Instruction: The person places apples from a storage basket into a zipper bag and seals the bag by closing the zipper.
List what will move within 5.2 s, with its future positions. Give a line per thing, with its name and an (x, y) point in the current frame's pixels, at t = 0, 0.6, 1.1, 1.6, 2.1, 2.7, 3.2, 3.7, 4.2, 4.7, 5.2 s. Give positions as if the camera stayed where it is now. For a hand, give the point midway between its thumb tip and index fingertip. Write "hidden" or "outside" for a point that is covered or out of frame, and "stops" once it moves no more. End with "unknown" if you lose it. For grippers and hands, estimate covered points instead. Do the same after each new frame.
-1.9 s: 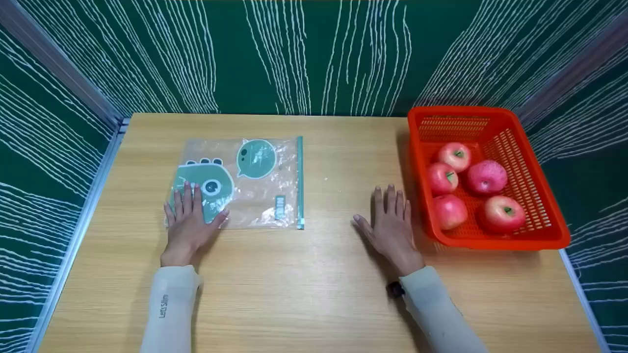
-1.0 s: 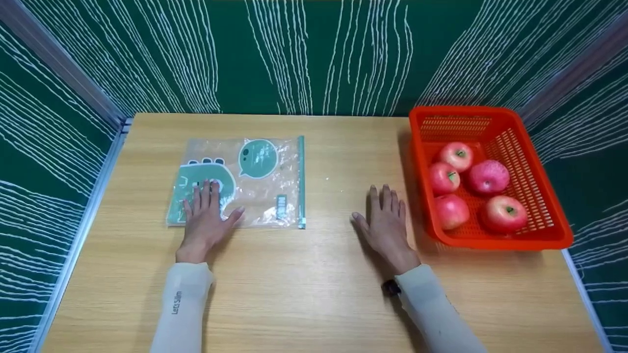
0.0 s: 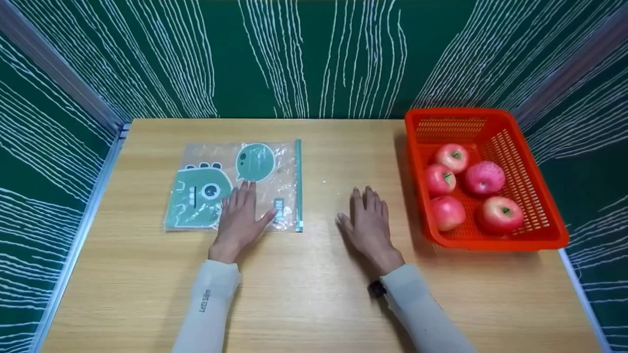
clear zipper bag with green dinosaur print: (238, 186) (238, 186) (238, 186) (238, 186) (238, 186) (239, 187) (240, 187) (245, 188) (251, 189) (258, 191) (260, 192)
left hand: (277, 193) (295, 194) (303, 194) (309, 195) (310, 197) (305, 202) (305, 199) (309, 199) (317, 201) (325, 204) (326, 205)
right hand: (360, 200) (352, 201) (347, 202) (341, 203) (337, 205) (336, 205) (333, 206) (330, 202) (329, 199) (333, 197) (336, 200)

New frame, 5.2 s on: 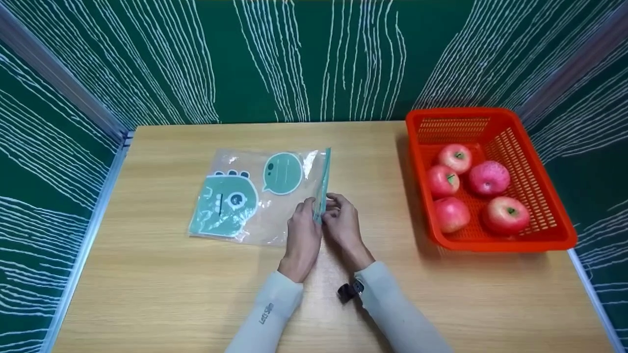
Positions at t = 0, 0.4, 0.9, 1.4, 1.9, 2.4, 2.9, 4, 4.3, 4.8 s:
left hand: (328, 208) (327, 206) (323, 198) (321, 194) (318, 192) (320, 192) (322, 194) stops
right hand: (338, 203) (337, 206) (340, 205) (340, 205) (341, 206) (343, 204) (347, 197) (371, 195) (389, 193) (420, 190)

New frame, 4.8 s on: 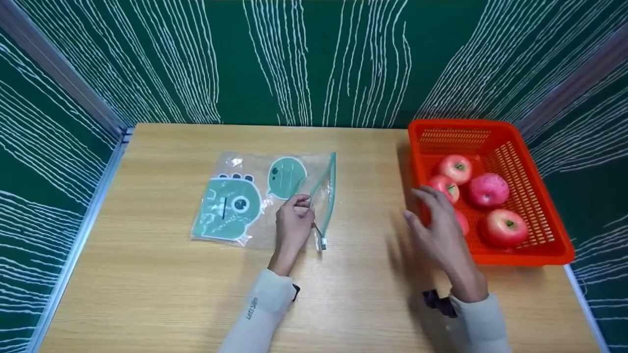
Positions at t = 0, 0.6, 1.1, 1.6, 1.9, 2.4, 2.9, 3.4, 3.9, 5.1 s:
red apple: (460, 223) (460, 223) (460, 223) (447, 223) (446, 223) (444, 224) (443, 224) (445, 224) (451, 217) (433, 195)
right hand: (421, 200) (461, 202) (466, 215) (461, 222) (458, 223) (458, 222) (458, 225) (460, 224) (465, 216) (446, 196)

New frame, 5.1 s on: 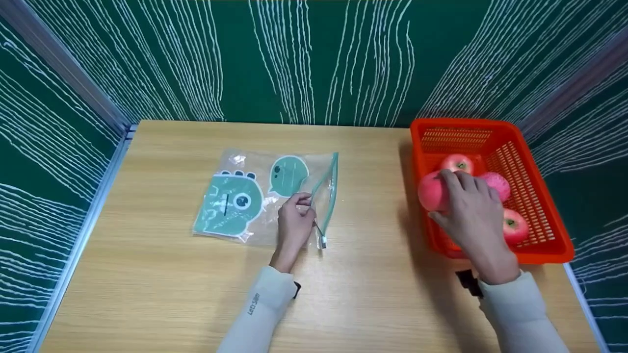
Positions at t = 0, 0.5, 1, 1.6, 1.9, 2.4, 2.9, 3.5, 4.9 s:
red apple: (435, 192) (404, 192) (373, 198) (352, 202) (340, 202) (330, 200) (326, 198) (319, 194) (309, 186)
right hand: (448, 194) (417, 194) (387, 199) (365, 202) (353, 201) (343, 198) (337, 197) (333, 194) (332, 188)

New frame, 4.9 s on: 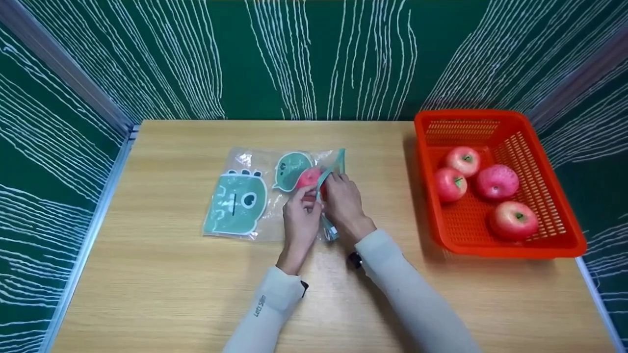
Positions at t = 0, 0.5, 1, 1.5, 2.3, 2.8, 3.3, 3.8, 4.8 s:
right hand: (335, 184) (343, 185) (359, 188) (374, 185) (420, 179) (447, 175) (465, 176) (472, 176) (465, 182)

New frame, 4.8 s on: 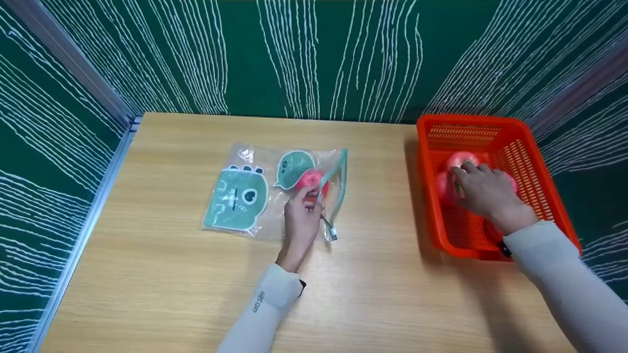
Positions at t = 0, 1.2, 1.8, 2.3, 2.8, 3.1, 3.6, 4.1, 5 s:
red apple: (446, 187) (445, 191) (444, 191) (448, 193) (453, 191) (454, 185) (449, 177) (425, 177) (385, 196)
right hand: (465, 186) (457, 187) (457, 190) (460, 189) (469, 187) (472, 182) (467, 175) (443, 176) (398, 193)

